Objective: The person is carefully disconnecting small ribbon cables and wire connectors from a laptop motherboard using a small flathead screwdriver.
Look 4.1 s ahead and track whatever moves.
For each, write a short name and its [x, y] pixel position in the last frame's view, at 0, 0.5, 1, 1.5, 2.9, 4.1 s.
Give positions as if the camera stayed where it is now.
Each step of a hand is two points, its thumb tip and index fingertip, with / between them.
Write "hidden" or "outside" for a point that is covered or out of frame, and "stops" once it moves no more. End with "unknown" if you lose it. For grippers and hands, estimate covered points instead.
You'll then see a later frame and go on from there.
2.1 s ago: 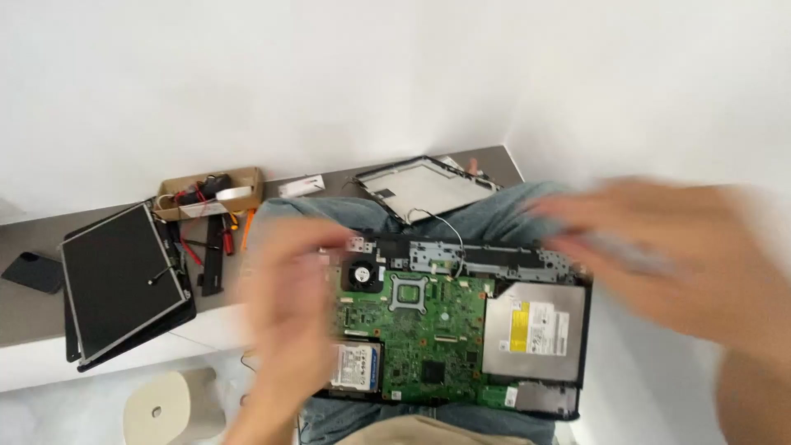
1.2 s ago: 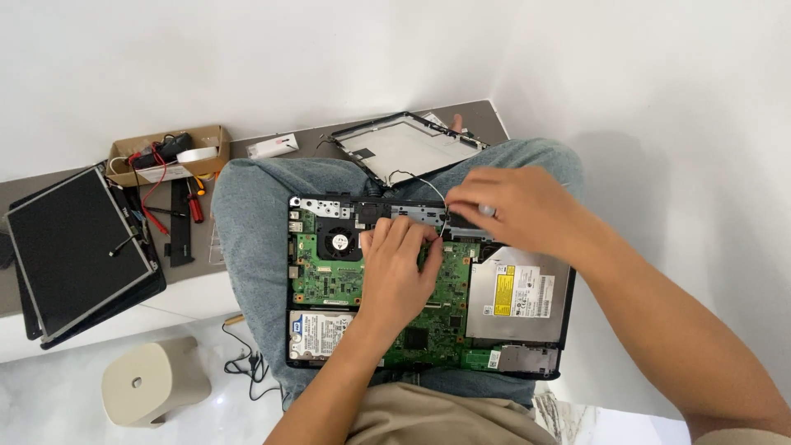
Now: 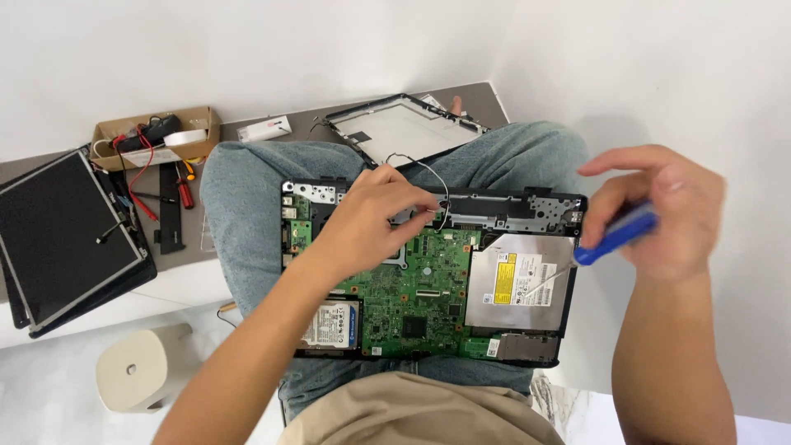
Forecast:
blue-handled flathead screwdriver: [591, 253] [503, 221] [491, 199] [508, 174] [493, 233] [489, 230]
left hand: [432, 219]/[439, 211] [424, 208]/[428, 204] [424, 188]/[429, 181] [453, 228]/[449, 229] [425, 214]/[433, 211] [451, 216]/[443, 203]
right hand: [667, 170]/[588, 168] [468, 217]/[454, 189] [453, 202]/[446, 204] [468, 174]/[454, 173] [463, 228]/[451, 227] [461, 233]/[458, 226]

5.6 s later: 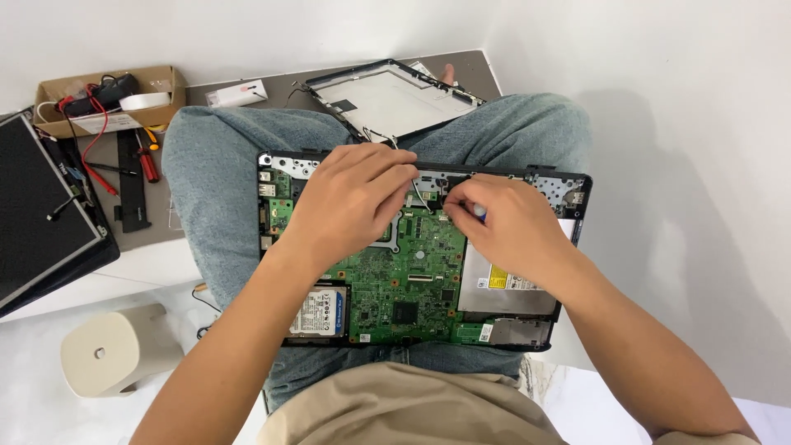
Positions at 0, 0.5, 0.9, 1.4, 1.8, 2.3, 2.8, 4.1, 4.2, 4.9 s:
thin white and black antenna wire: [409, 180] [408, 181] [424, 148] stops
left hand: [408, 180]/[416, 176] [390, 181]/[408, 174] [371, 171]/[391, 163] [363, 167]/[371, 158] [363, 166]/[371, 159] [414, 222]/[426, 218] [438, 218]/[439, 217] stops

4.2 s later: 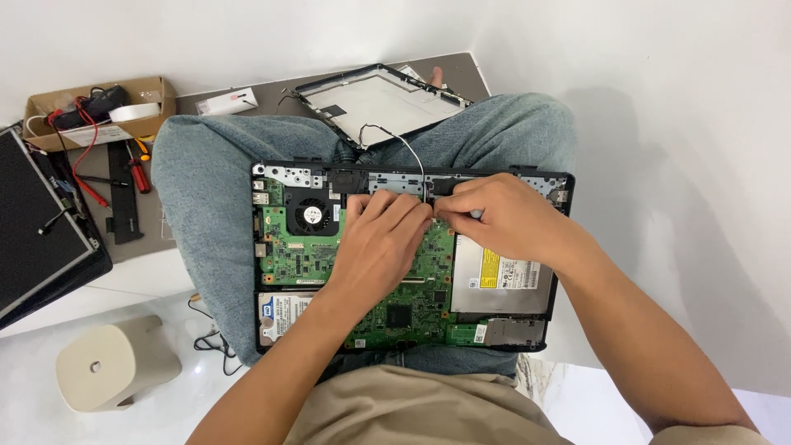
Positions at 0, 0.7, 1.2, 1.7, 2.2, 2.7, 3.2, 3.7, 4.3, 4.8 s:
blue-handled flathead screwdriver: [476, 215] [479, 211] [476, 212] [515, 235] [509, 232] [505, 229] [499, 229] hidden hidden hidden
left hand: [423, 216]/[428, 218] [426, 215]/[429, 217] [426, 214]/[430, 217] [399, 212]/[412, 201] [396, 221]/[415, 205] [438, 241]/[451, 225] [437, 244]/[451, 226] [437, 246]/[449, 227] stops
right hand: [447, 216]/[431, 215] [449, 217]/[432, 216] [448, 216]/[428, 215] [483, 230]/[473, 219] [476, 225]/[470, 226] [478, 221]/[470, 221] [476, 221]/[470, 219] [471, 227]/[467, 225] [475, 226]/[470, 224] [471, 226]/[464, 220]

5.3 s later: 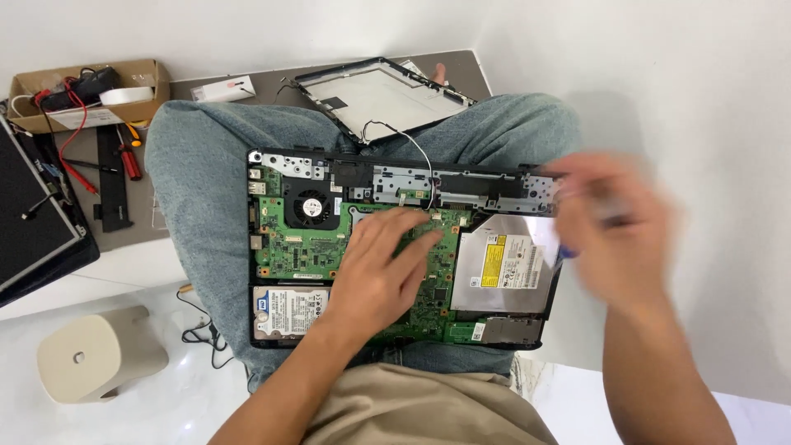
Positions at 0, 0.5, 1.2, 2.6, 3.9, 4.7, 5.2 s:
blue-handled flathead screwdriver: [571, 245] [503, 206] [500, 148] [475, 135] [453, 128] [465, 123] [472, 135]
left hand: [423, 251]/[439, 233] [447, 253]/[466, 249] [424, 221]/[418, 218] [422, 217]/[422, 217] stops
right hand: [567, 193]/[560, 182] [547, 148]/[492, 164] [511, 109]/[482, 143] [460, 112]/[452, 162] [423, 114]/[439, 154] [439, 107]/[442, 144] [447, 112]/[458, 149]

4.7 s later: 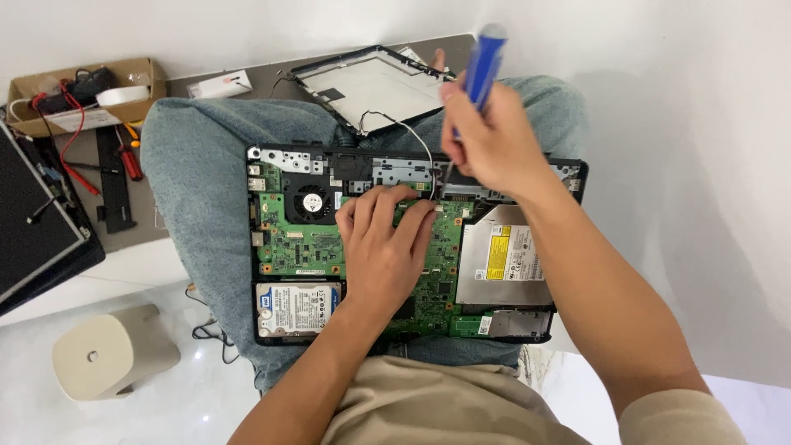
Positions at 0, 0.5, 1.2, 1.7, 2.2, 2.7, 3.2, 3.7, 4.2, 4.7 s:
blue-handled flathead screwdriver: [468, 109] [475, 120] [469, 125] [574, 197] [564, 197] [548, 195] [543, 195] [559, 263] [505, 334] hidden
left hand: [430, 207]/[429, 205] [429, 209]/[429, 204] [429, 210]/[432, 203] [429, 209]/[430, 208] [429, 210]/[430, 207] [428, 209]/[431, 208] [429, 210]/[433, 208] [488, 307]/[480, 303] [431, 376]/[428, 366] [287, 370]/[306, 362]
right hand: [440, 92]/[445, 131] [449, 98]/[462, 136] [443, 106]/[449, 141] [583, 167]/[570, 188] [575, 167]/[563, 188] [545, 164]/[535, 188] [517, 170]/[508, 197] [571, 247]/[539, 263] [476, 331]/[471, 362] unknown

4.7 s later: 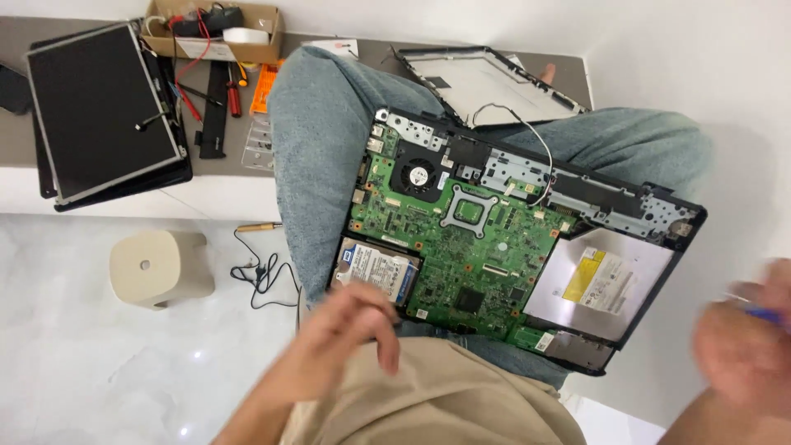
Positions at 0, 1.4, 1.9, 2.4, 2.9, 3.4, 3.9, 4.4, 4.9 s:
blue-handled flathead screwdriver: hidden [459, 324] [452, 330] [456, 326] [469, 335] [483, 347] [504, 365] [500, 354] [458, 330]
left hand: [376, 319]/[393, 317] [405, 312]/[399, 310] [402, 315]/[398, 314] [399, 312]/[396, 311] [420, 322]/[416, 322] [429, 337]/[424, 335] [452, 363]/[443, 355] [463, 353]/[457, 349] [425, 321]/[430, 307]

